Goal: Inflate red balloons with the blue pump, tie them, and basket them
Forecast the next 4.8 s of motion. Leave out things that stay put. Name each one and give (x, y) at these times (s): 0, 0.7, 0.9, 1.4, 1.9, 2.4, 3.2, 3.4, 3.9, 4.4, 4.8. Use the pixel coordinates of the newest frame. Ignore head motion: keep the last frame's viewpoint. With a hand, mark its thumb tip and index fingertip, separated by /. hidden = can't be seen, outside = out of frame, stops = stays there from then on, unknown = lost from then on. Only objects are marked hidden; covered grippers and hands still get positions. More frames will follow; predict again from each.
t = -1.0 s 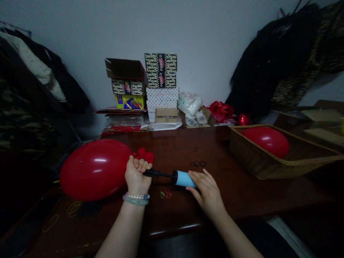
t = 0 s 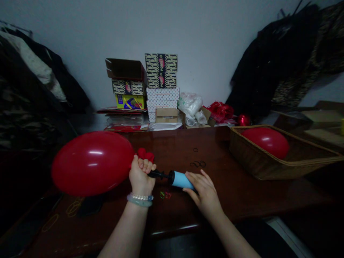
inflated red balloon: (93, 163) (105, 164) (107, 168) (92, 165) (90, 170) (108, 165) (87, 168) (100, 164) (101, 164) (82, 170) (107, 162)
left hand: (138, 154)/(140, 168) (138, 155)/(139, 168) (146, 156)/(148, 170) (134, 154)/(135, 168) (132, 155)/(132, 168) (146, 156)/(148, 170) (131, 155)/(131, 168) (138, 155)/(138, 169) (139, 155)/(140, 169) (127, 153)/(126, 166) (142, 154)/(142, 168)

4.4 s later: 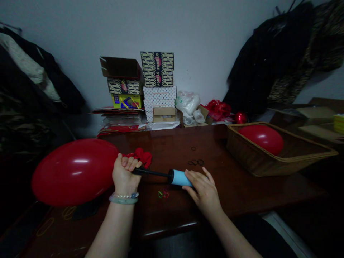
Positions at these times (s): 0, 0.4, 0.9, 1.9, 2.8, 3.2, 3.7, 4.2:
inflated red balloon: (76, 172) (103, 162) (97, 166) (110, 161) (84, 174) (95, 167) (107, 165) (89, 169)
left hand: (124, 153)/(123, 167) (139, 153)/(140, 168) (138, 154)/(139, 169) (145, 156)/(146, 170) (126, 155)/(127, 168) (137, 155)/(138, 168) (144, 156)/(147, 170) (127, 154)/(131, 168)
right hand: (186, 185)/(185, 172) (182, 188)/(181, 175) (182, 187)/(181, 173) (183, 188)/(181, 175) (188, 185)/(186, 172) (186, 186)/(184, 174) (181, 191)/(181, 176) (186, 184)/(185, 171)

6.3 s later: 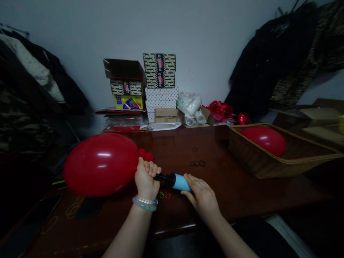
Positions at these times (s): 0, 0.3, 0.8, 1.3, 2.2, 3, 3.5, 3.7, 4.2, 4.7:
inflated red balloon: (101, 165) (99, 166) (78, 177) (104, 168) (84, 175) (97, 168) (80, 178) (89, 168) (111, 163) (89, 169)
blue hand pump: (185, 183) (185, 182) (190, 180) (185, 184) (189, 179) (185, 182) (190, 178) (188, 180) (183, 184) (186, 180)
left hand: (144, 156)/(146, 171) (143, 156)/(146, 171) (123, 156)/(125, 169) (146, 157)/(148, 172) (128, 156)/(129, 169) (142, 156)/(144, 171) (124, 157)/(124, 170) (131, 157)/(132, 170) (146, 158)/(147, 171) (131, 156)/(131, 168)
right hand: (185, 190)/(184, 176) (184, 189)/(184, 175) (191, 185)/(190, 172) (185, 191)/(184, 177) (190, 186)/(189, 172) (186, 189)/(185, 174) (191, 185)/(189, 171) (189, 186)/(188, 173) (183, 191)/(182, 177) (187, 187)/(186, 173)

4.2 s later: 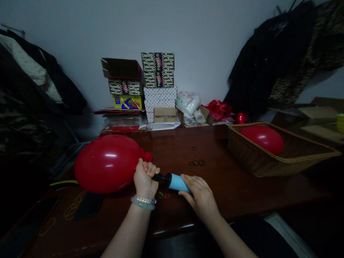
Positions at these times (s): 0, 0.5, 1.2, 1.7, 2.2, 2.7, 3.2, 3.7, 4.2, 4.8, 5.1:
inflated red balloon: (109, 163) (86, 170) (93, 170) (108, 163) (98, 168) (69, 169) (104, 157) (112, 153) (113, 151) (119, 149) (122, 145)
blue hand pump: (182, 183) (185, 180) (185, 181) (182, 185) (179, 186) (195, 176) (216, 166) (211, 171) (210, 174) (210, 174) (210, 177)
left hand: (144, 158)/(145, 171) (129, 156)/(129, 169) (133, 157)/(133, 170) (145, 158)/(147, 172) (139, 157)/(145, 172) (127, 159)/(137, 163) (146, 157)/(149, 174) (152, 158)/(154, 176) (153, 159)/(154, 177) (154, 160)/(155, 177) (154, 158)/(152, 176)
right hand: (181, 191)/(180, 177) (186, 187)/(185, 173) (185, 188)/(184, 174) (181, 192)/(181, 178) (180, 193)/(179, 178) (195, 182)/(195, 168) (215, 169)/(220, 160) (211, 175)/(212, 166) (211, 177)/(211, 168) (208, 176)/(212, 167) (201, 173)/(202, 163)

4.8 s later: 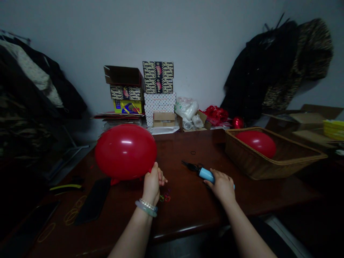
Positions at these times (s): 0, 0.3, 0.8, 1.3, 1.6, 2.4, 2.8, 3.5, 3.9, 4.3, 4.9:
inflated red balloon: (126, 152) (129, 148) (151, 145) (173, 141) (186, 158) (189, 171) (186, 179) (175, 174) (187, 183) (191, 193) (187, 192)
right hand: (208, 179)/(211, 169) (201, 175)/(202, 165) (175, 185)/(163, 181) (167, 180)/(153, 173) (168, 178)/(163, 175) (178, 170)/(171, 171) (180, 170)/(172, 172) (175, 175)/(179, 145) (196, 197)/(209, 147) (201, 207)/(208, 161) (202, 206)/(203, 164)

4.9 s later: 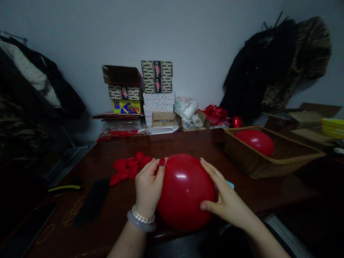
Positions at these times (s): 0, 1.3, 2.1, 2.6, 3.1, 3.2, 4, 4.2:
inflated red balloon: (186, 192) (150, 165) (153, 166) stops
left hand: (164, 163)/(167, 160) (114, 156)/(117, 150) (116, 155)/(120, 150) stops
right hand: (201, 206)/(202, 164) (168, 196)/(164, 191) (174, 193)/(169, 194) (175, 194)/(170, 195) (172, 195)/(169, 194) (172, 194)/(169, 194) (175, 193)/(169, 193) (175, 194)/(169, 192)

